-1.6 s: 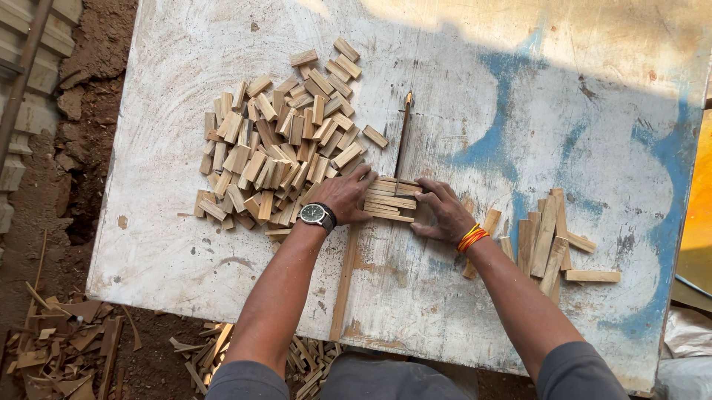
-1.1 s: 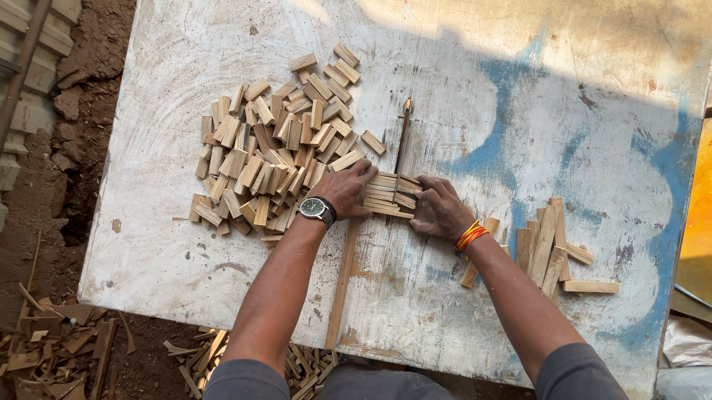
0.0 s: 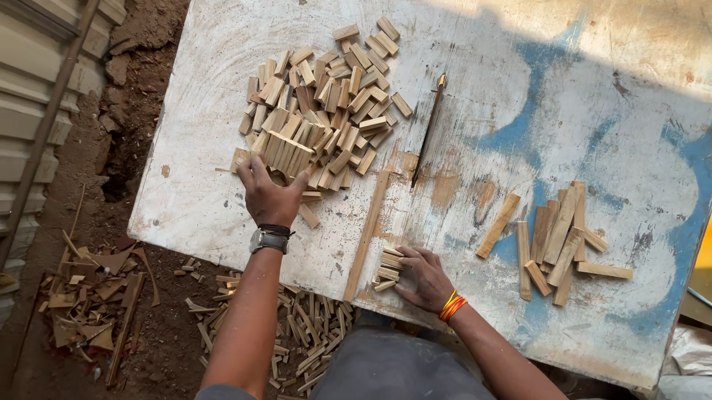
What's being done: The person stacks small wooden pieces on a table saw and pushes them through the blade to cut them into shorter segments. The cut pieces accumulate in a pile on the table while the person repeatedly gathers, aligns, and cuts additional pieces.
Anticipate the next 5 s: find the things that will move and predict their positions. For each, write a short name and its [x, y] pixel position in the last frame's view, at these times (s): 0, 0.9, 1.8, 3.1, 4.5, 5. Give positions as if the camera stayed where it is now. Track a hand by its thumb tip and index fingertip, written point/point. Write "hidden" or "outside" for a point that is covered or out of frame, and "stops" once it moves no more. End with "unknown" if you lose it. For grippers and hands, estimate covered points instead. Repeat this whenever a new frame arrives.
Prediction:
stack of long wooden strips: hidden hidden hidden [580, 340] [576, 295] [552, 340]
long wooden strip: [497, 226] [497, 226] [513, 257] [541, 271] hidden hidden
pale wooden strip: [604, 270] [604, 270] [618, 270] [565, 333] hidden hidden
dark wooden strip: [540, 233] [540, 233] [540, 233] [540, 233] [540, 233] [523, 228]
left hand: [308, 176]/[258, 153] [289, 331]/[301, 305] [518, 273]/[506, 252] [556, 338]/[568, 324] [563, 331]/[557, 302] [518, 249]/[509, 244]
right hand: [391, 287]/[394, 255] [352, 352]/[324, 332] [622, 277]/[628, 263] [591, 343]/[560, 316] [577, 310]/[586, 285] [565, 353]/[556, 328]

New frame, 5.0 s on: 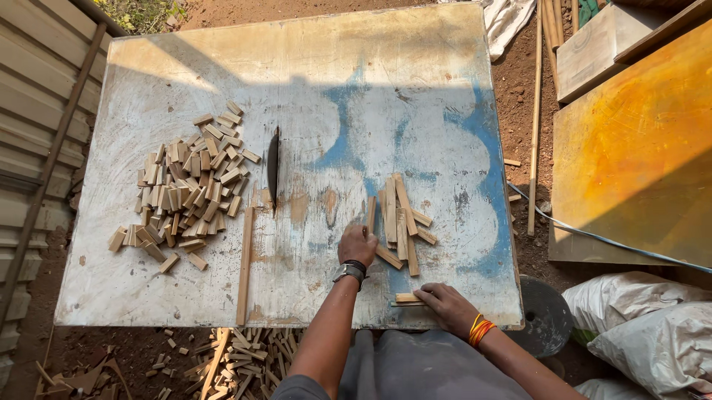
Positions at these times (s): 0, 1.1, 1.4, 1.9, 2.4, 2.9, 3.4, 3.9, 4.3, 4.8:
dark wooden strip: [370, 214] [384, 263] [389, 265] [378, 277] hidden hidden hidden hidden hidden hidden
narrow wooden strip: [412, 257] [412, 257] [412, 257] [412, 257] [412, 257] [412, 257] [412, 257] [405, 254] [406, 285] [407, 274]
left hand: [374, 233]/[367, 232] [384, 279]/[392, 270] [391, 283]/[394, 269] [392, 276]/[386, 265] [405, 296]/[403, 287] [397, 255]/[396, 249] [408, 287]/[399, 289] [385, 275]/[384, 275] [404, 273]/[394, 272] [386, 279]/[388, 277]

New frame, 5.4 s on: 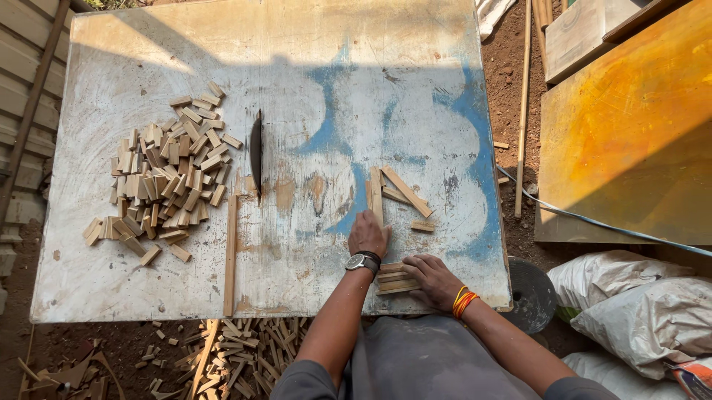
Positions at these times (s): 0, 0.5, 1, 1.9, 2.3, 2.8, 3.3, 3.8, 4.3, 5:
stack of long wooden strips: [399, 278] [401, 280] [351, 278] [257, 260] [261, 262] [260, 261] [257, 261] [260, 260] [260, 252] [260, 231]
short wooden piece: [373, 245] [373, 245] [357, 249] stops
left hand: [388, 223]/[372, 218] [379, 272]/[388, 261] [296, 286]/[293, 274] [250, 285]/[248, 245] [249, 286]/[247, 245] [246, 286]/[247, 245] [247, 285]/[249, 245] [246, 283]/[246, 243] [245, 274]/[246, 238] [249, 252]/[247, 213]
right hand: [408, 294]/[398, 264] [409, 299]/[401, 266] [360, 296]/[350, 260] [245, 281]/[236, 250] [272, 283]/[252, 261] [261, 287]/[249, 271] [263, 280]/[251, 251] [267, 280]/[256, 246] [272, 270]/[266, 232] [268, 245]/[252, 222]

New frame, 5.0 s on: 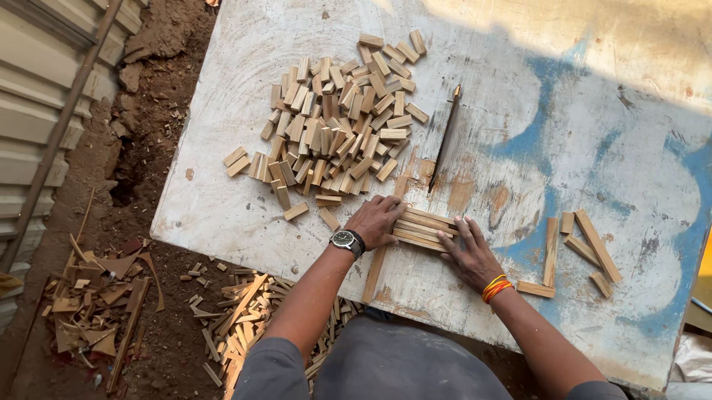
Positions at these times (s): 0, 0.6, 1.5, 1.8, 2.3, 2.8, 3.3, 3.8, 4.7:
stack of long wooden strips: [424, 230] [430, 228] [428, 229] [427, 228] [427, 228] [425, 229] [425, 229] [424, 229] [432, 199]
left hand: [394, 243]/[405, 202] [399, 241]/[411, 202] [397, 242]/[409, 203] [395, 241]/[408, 204] [395, 243]/[408, 203] [392, 243]/[407, 205] [392, 242]/[406, 205] [392, 243]/[404, 203] [402, 213]/[411, 176]
right hand: [435, 251]/[429, 223] [435, 249]/[436, 223] [430, 246]/[434, 227] [433, 249]/[431, 231] [430, 246]/[429, 234] [430, 247]/[426, 234] [431, 249]/[428, 236] [436, 252]/[436, 219] [446, 221]/[448, 188]

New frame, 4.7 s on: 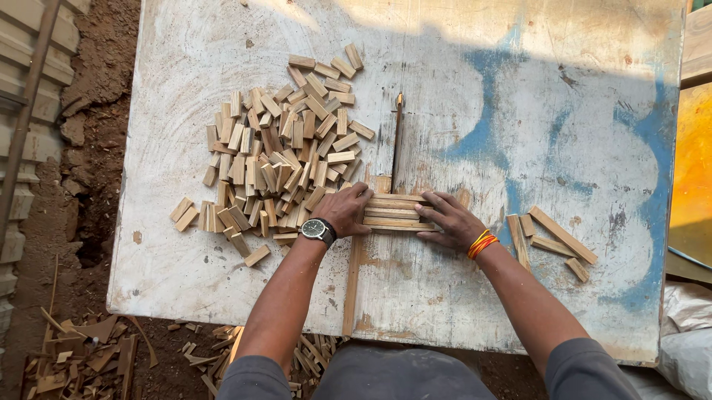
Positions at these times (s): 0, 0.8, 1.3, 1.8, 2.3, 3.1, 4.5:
stack of long wooden strips: [396, 212] [398, 192] [401, 181] [416, 199] [383, 262] stops
bunch of cut wooden blocks: hidden hidden [384, 177] [333, 125] hidden hidden hidden
left hand: [369, 231]/[372, 190] [373, 212]/[376, 171] [376, 197]/[378, 160] [347, 148]/[311, 121] [372, 284]/[371, 237] [366, 278]/[367, 234] [369, 275]/[373, 236]
right hand: [413, 233]/[409, 199] [417, 215]/[413, 182] [419, 202]/[415, 170] [417, 218]/[416, 187] [387, 283]/[383, 253] [380, 280]/[380, 248] [384, 281]/[390, 242]

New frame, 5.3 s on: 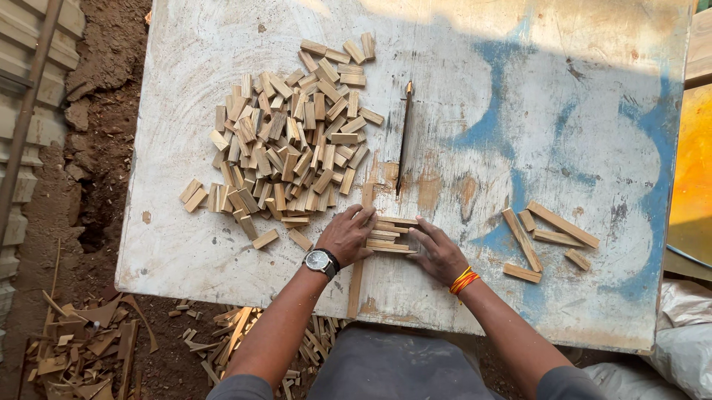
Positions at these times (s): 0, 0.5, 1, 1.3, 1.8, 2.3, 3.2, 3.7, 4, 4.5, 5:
stack of long wooden strips: [388, 234] [393, 202] [391, 192] [390, 187] [390, 178] [390, 171] [350, 235] [273, 303] [307, 313] [275, 218] hidden
bunch of wooden offcuts: hidden hidden hidden [413, 177] [412, 176] [411, 176] [369, 294] hidden hidden hidden hidden
left hand: [371, 254]/[374, 216] [377, 220]/[380, 180] [377, 210]/[381, 170] [378, 205]/[383, 164] [377, 197]/[382, 156] [378, 192]/[383, 149] [359, 259]/[324, 222] [297, 318]/[235, 311] [324, 334]/[272, 320] [299, 239]/[223, 220] [242, 329]/[233, 322]
right hand: [409, 254]/[405, 223] [410, 221]/[407, 205] [411, 209]/[407, 198] [411, 204]/[410, 195] [412, 197]/[410, 188] [413, 191]/[412, 182] [380, 305]/[374, 296] [358, 360]/[347, 349] [315, 295]/[305, 276] [277, 198]/[281, 186] [371, 321]/[367, 294]

